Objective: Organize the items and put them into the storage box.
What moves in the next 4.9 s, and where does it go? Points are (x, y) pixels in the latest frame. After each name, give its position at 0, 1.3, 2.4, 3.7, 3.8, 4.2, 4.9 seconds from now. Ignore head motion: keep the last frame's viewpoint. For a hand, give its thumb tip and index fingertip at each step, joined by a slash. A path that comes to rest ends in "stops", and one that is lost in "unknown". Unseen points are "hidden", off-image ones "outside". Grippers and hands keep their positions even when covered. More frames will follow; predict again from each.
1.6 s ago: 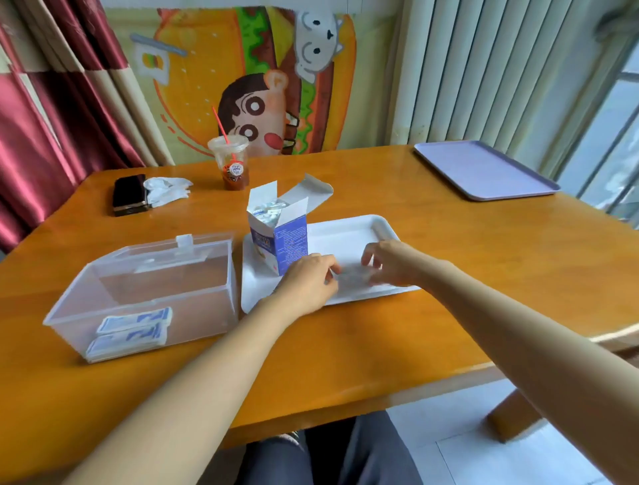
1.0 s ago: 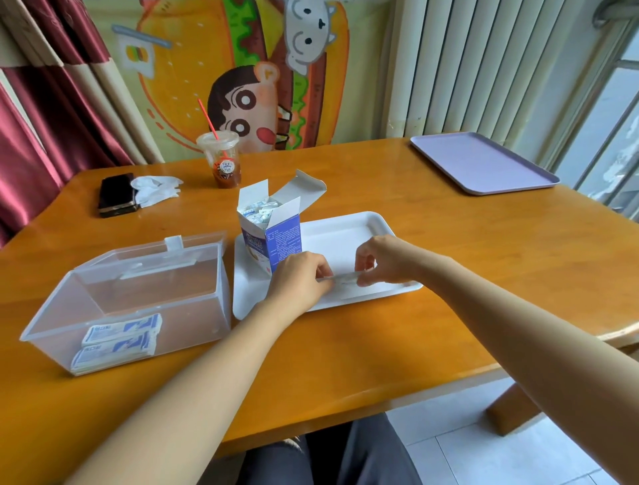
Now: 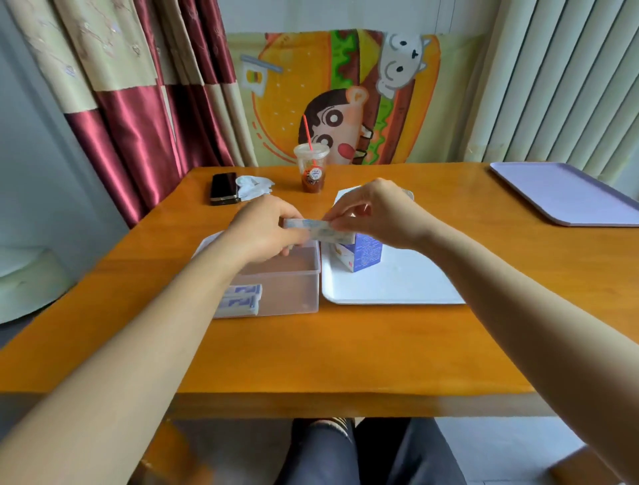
stack of wrapped bandages: (318, 230) (288, 294) (323, 286) stops
blue and white bandage carton: (357, 249) (357, 249) (357, 249) (391, 247) (388, 246) (365, 239) (368, 235)
stack of wrapped bandages: hidden hidden hidden hidden (408, 227) (433, 219) (430, 262)
left hand: (312, 234)/(309, 242) (299, 295)/(303, 293) (311, 220)/(317, 220) (399, 257)/(391, 219) (395, 256)/(382, 221) (369, 248)/(338, 224) (430, 258)/(427, 260)
right hand: (333, 224)/(325, 220) (306, 268)/(298, 270) (378, 238)/(372, 226) (407, 233)/(403, 227) (408, 228)/(412, 230) (451, 221)/(460, 225) (442, 247)/(445, 252)

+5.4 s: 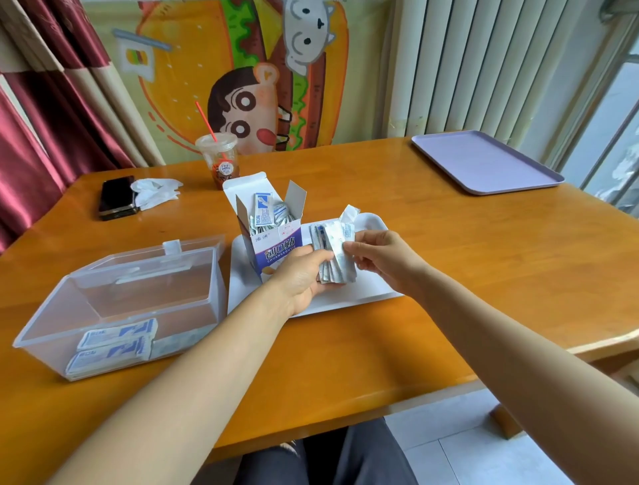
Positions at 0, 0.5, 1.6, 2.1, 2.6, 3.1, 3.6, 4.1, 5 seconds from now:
stack of wrapped bandages: (334, 252) (330, 253) (352, 251) (375, 238) (306, 272) (313, 283) (326, 278) (319, 286) (313, 287)
single wrapped bandage: hidden hidden (331, 263) (348, 260) stops
left hand: (334, 256)/(340, 246) (331, 257)/(331, 243) (331, 260)/(326, 251) (317, 261)/(322, 257) (292, 248)/(298, 259) (300, 273)/(293, 282) (311, 268)/(306, 282) (304, 286)/(307, 276) (299, 288)/(299, 280)
right hand: (344, 246)/(351, 254) (334, 248)/(341, 262) (356, 249)/(346, 250) (380, 238)/(372, 239) (317, 281)/(311, 271) (323, 295)/(322, 281) (324, 297)/(336, 255) (324, 289)/(329, 280) (326, 291)/(326, 281)

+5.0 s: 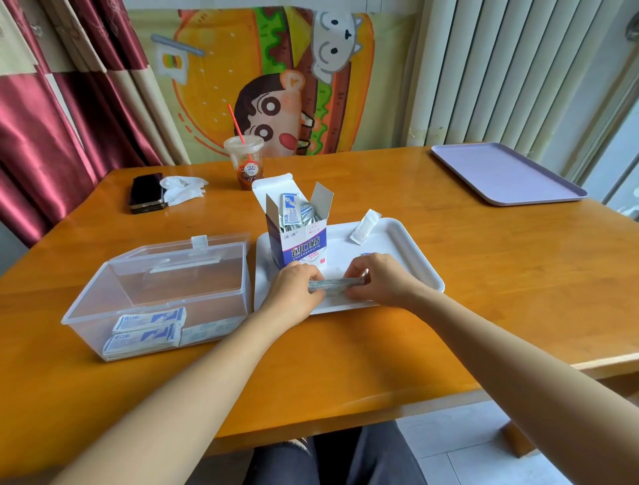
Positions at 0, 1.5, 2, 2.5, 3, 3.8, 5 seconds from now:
stack of wrapped bandages: (335, 286) (335, 286) (335, 264) (216, 231) (210, 272) (229, 314) (224, 323)
left hand: (322, 286)/(322, 279) (321, 286)/(320, 276) (312, 263)/(314, 264) (179, 237)/(191, 239) (185, 271)/(190, 270) (213, 315)/(211, 312) (220, 307)/(208, 313)
right hand: (348, 291)/(348, 281) (347, 289)/(348, 280) (340, 271)/(337, 264) (209, 232)/(212, 233) (186, 266)/(190, 268) (217, 275)/(214, 278) (221, 287)/(214, 290)

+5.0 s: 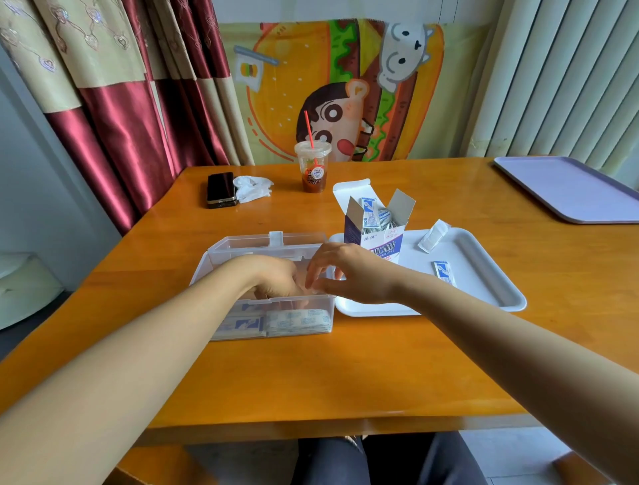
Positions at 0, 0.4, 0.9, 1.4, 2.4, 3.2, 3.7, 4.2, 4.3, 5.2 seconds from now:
blue and white bandage carton: (375, 238) (375, 238) (375, 238) (375, 238) (375, 238) (394, 252) (394, 250) (386, 244) (388, 244) (385, 252)
stack of wrapped bandages: (298, 316) (310, 320) stops
single wrapped bandage: (433, 236) (433, 236) (433, 236) (436, 235) (445, 292) stops
single wrapped bandage: (369, 213) (369, 213) (369, 213) (369, 213) (369, 213) (400, 230) (443, 189) (460, 288) stops
left hand: (305, 300)/(297, 304) (315, 223)/(323, 233) (407, 240)/(409, 222) (402, 234)/(404, 229) (375, 243)/(348, 207) (400, 259)/(393, 224) (393, 261)/(381, 225) (384, 255)/(368, 221) (388, 256)/(371, 221) (393, 258)/(367, 225)
right hand: (312, 282)/(305, 284) (350, 247)/(345, 252) (440, 287)/(435, 277) (428, 239)/(435, 242) (397, 237)/(389, 236) (417, 228)/(396, 217) (428, 194)/(424, 205) (448, 232)/(451, 221) (453, 204)/(445, 195) (420, 195)/(420, 196)

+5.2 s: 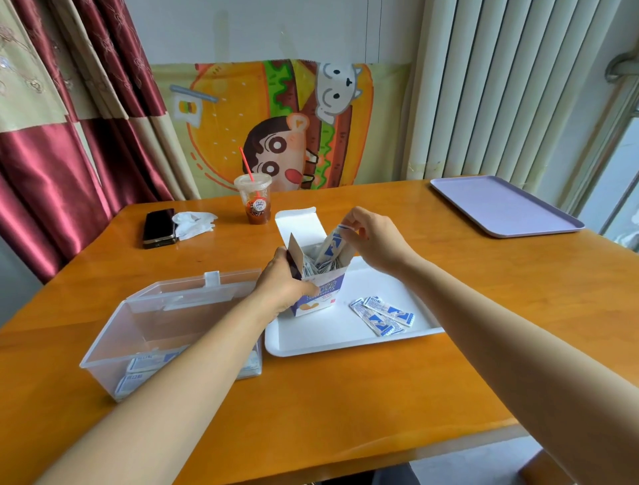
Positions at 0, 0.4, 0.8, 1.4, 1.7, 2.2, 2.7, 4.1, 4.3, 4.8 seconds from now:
bunch of wrapped bandages: (330, 249) (339, 218) (365, 259) (365, 289) (363, 286) (353, 283) (352, 290) (346, 295) stops
single wrapped bandage: hidden hidden hidden hidden hidden hidden (367, 279) (380, 269) (377, 274) (370, 273)
left hand: (324, 290)/(299, 258) (322, 266)/(277, 242) (362, 232)/(349, 254) (376, 278)/(383, 282) (375, 275)/(378, 272) (349, 282)/(359, 277) (351, 291)/(357, 285) (368, 293)/(363, 286) (368, 292)/(362, 286) (371, 291)/(366, 282)
right hand: (342, 226)/(343, 226) (366, 200)/(368, 206) (376, 232)/(376, 236) (378, 260)/(379, 255) (366, 282)/(373, 279) (368, 284)/(377, 284) (371, 292)/(373, 287) (382, 280)/(386, 285) (385, 282)/(390, 284) (371, 290)/(375, 284)

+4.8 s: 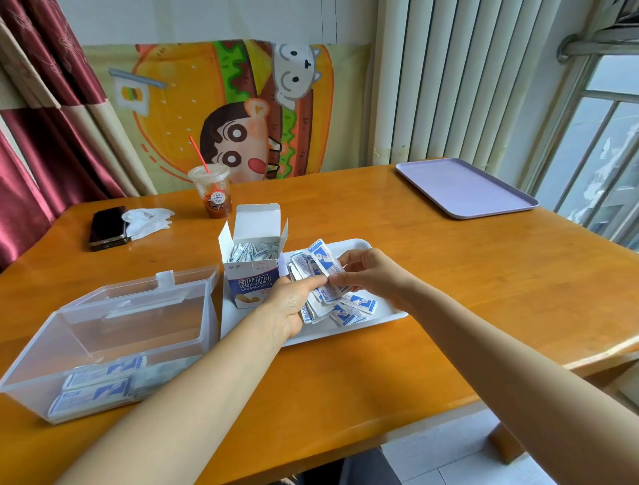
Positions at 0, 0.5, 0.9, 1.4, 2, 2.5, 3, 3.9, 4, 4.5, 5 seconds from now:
bunch of wrapped bandages: (310, 287) (309, 287) (302, 289) (301, 293) (316, 297) (309, 306) (309, 303) (302, 307) (302, 302) (337, 260) (344, 263)
single wrapped bandage: (327, 263) (338, 257) (341, 269) (335, 293) hidden hidden hidden hidden hidden hidden hidden
pair of wrapped bandages: hidden hidden hidden hidden (326, 282) (333, 273) (342, 302) stops
left hand: (331, 282)/(326, 272) (329, 283)/(325, 276) (320, 285)/(312, 280) (321, 287)/(314, 283) (321, 283)/(318, 280) (321, 280)/(324, 279) (320, 281)/(320, 279) (305, 299)/(308, 284) (307, 294)/(313, 278) (326, 272)/(329, 275) (326, 289)/(338, 275)
right hand: (330, 280)/(334, 274) (337, 271)/(342, 266) (340, 281)/(347, 274) (330, 273)/(342, 280) (324, 285)/(332, 283) (336, 279)/(342, 283) (312, 300)/(330, 299) (339, 281)/(343, 285) (320, 279)/(326, 284) (342, 263)/(350, 270) (354, 254)/(356, 249)

